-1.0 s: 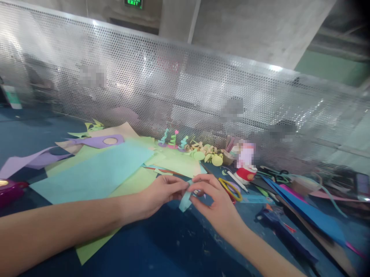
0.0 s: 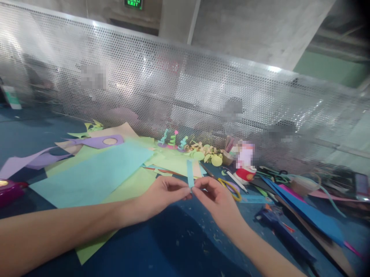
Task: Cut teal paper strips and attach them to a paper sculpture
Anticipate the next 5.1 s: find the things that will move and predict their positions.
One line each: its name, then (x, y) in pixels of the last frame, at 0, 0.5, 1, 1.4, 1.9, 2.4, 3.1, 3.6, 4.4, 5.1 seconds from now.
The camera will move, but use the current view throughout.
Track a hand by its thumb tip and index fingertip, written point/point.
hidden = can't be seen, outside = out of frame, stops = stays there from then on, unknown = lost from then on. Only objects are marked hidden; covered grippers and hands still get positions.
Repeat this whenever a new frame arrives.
teal paper strip: (191, 178) (193, 181) (195, 181) (189, 183) (189, 193) (186, 195) (188, 178) (190, 179) (194, 180) (191, 185)
left hand: (192, 191)/(193, 196) (188, 196)/(189, 200) (190, 194)/(191, 200) (188, 193)/(191, 196) (190, 187)/(189, 186) (189, 184)/(189, 187) (191, 188)/(189, 188) (191, 190)/(189, 191) (192, 192)/(191, 195) (189, 192)/(192, 195)
right hand: (193, 189)/(196, 189) (191, 190)/(193, 192) (195, 191)/(196, 191) (194, 191)/(192, 190) (195, 187)/(195, 192) (194, 191)/(191, 185) (195, 190)/(197, 191) (196, 188)/(200, 183) (195, 188)/(198, 188) (195, 190)/(192, 191)

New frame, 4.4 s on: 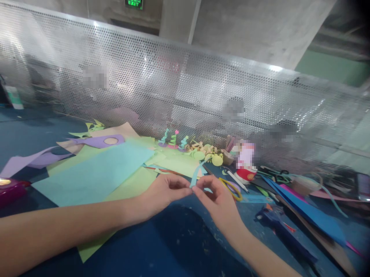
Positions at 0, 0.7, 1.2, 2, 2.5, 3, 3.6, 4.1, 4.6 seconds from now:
teal paper strip: (195, 178) (192, 184) (191, 196) (191, 182) (193, 178) (196, 180) (191, 184) (192, 195) (190, 200)
left hand: (193, 191)/(192, 194) (190, 191)/(192, 194) (193, 189)/(193, 189) (190, 185)/(189, 186) (192, 188)/(191, 190) stops

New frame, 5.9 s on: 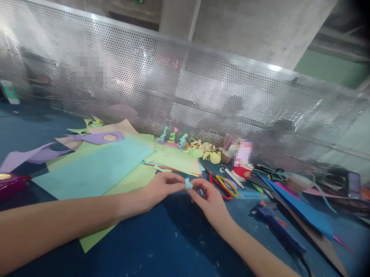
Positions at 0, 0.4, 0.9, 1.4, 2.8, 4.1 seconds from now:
right hand: (189, 189)/(190, 184) (189, 191)/(192, 185) (193, 190)/(188, 188) (193, 189)/(189, 188) (194, 186)/(195, 180) (196, 181)/(192, 183)

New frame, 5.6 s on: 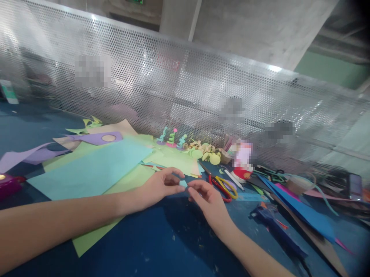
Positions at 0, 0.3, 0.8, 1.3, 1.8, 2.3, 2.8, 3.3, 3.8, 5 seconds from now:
teal paper strip: (183, 184) (185, 186) (185, 188) (185, 187) (185, 186) (187, 188) (185, 186) (184, 186) (184, 185) (185, 192)
left hand: (185, 190)/(185, 181) (186, 191)/(187, 185) (186, 193)/(187, 186) (187, 191)/(189, 185) (186, 193)/(189, 184) (187, 195)/(195, 184) (187, 192)/(192, 184) (187, 191)/(191, 183) (187, 188)/(190, 185) (188, 192)/(187, 191)
right hand: (190, 188)/(188, 187) (190, 190)/(189, 190) (192, 193)/(190, 192) (193, 191)/(190, 190) (192, 192)/(190, 192) (189, 194)/(190, 191) (191, 192)/(187, 190) (193, 190)/(189, 188) (190, 193)/(189, 186) (192, 195)/(189, 198)

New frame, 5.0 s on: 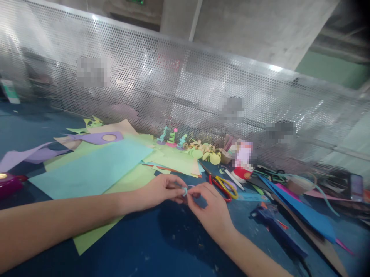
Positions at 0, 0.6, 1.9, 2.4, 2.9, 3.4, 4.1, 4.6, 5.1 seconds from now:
right hand: (192, 195)/(189, 198) (191, 193)/(190, 188) (188, 189)/(189, 193) (190, 188)/(189, 187) (193, 186)/(193, 184) (192, 190)/(191, 189) (192, 193)/(190, 191) (192, 195)/(191, 195) (194, 195)/(192, 196)

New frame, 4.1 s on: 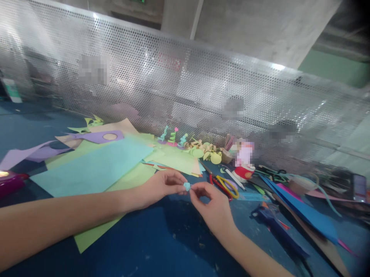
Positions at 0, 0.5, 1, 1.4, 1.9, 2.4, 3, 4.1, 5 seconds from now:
left hand: (187, 190)/(187, 185) (187, 193)/(187, 187) (188, 192)/(189, 187) (188, 197)/(189, 189) (189, 197)/(190, 188) (187, 194)/(187, 184) (188, 199)/(186, 191) (189, 198)/(190, 191) (188, 192)/(192, 184)
right hand: (193, 192)/(191, 190) (193, 195)/(191, 194) (194, 194)/(193, 195) (194, 195)/(193, 196) (194, 194)/(191, 196) (195, 192)/(193, 190) (196, 196)/(193, 198) (196, 196)/(193, 201) (194, 192)/(192, 191)

